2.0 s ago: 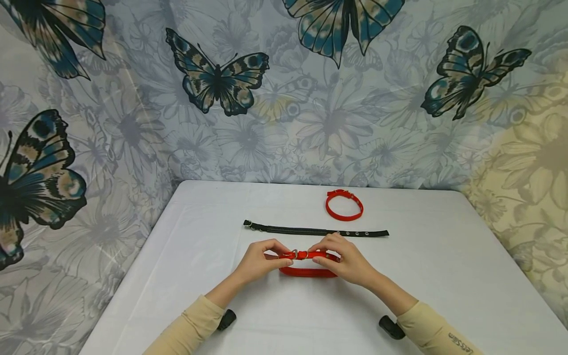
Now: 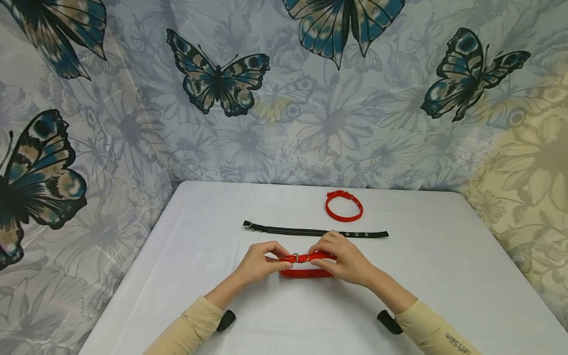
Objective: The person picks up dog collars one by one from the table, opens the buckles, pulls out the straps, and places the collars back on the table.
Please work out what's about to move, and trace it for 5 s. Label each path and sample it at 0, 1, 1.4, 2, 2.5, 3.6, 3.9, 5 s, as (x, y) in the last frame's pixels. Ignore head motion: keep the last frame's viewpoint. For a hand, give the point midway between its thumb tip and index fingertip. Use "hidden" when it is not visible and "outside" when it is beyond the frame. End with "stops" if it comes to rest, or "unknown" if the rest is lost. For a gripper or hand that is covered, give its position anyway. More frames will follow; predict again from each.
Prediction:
red dog collar: (308, 273) (316, 269) (316, 255) stops
left hand: (298, 262) (283, 244) (279, 235) (269, 239) (263, 248) (253, 252) (254, 250) (310, 237)
right hand: (319, 261) (367, 235) (382, 226) (386, 239) (392, 250) (393, 259) (393, 258) (377, 244)

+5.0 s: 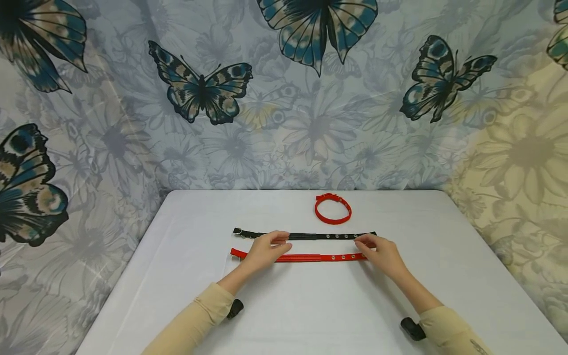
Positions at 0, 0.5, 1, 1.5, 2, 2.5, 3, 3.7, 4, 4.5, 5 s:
red dog collar: (333, 208) (333, 208) (333, 208) (333, 208) (333, 209) (330, 210) (326, 209) (310, 223) (306, 233) (301, 252) (296, 270)
left hand: (298, 240) (315, 226) (324, 217) (324, 211) (327, 210) (323, 210) (317, 215) (301, 233) (296, 242) (290, 262) (285, 279)
right hand: (364, 244) (360, 227) (362, 217) (365, 214) (362, 214) (355, 213) (351, 215) (335, 231) (331, 241) (323, 263) (319, 279)

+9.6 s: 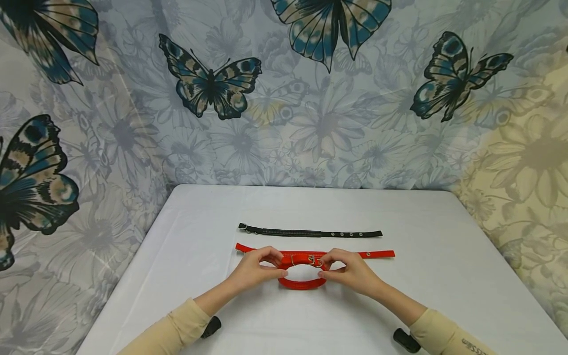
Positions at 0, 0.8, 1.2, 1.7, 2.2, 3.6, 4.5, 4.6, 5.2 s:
left hand: (293, 268) (294, 269) (294, 269) (301, 268) (302, 269) stops
right hand: (327, 272) (324, 267) (323, 268) (324, 269) (320, 267) (314, 269) (314, 266) (314, 266) (308, 269)

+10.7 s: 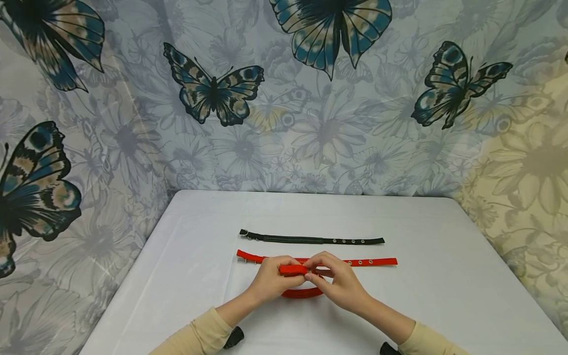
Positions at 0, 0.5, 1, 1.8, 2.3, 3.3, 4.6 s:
left hand: (313, 276) (312, 276) (313, 274) (310, 274) (306, 270) (305, 272) (301, 276)

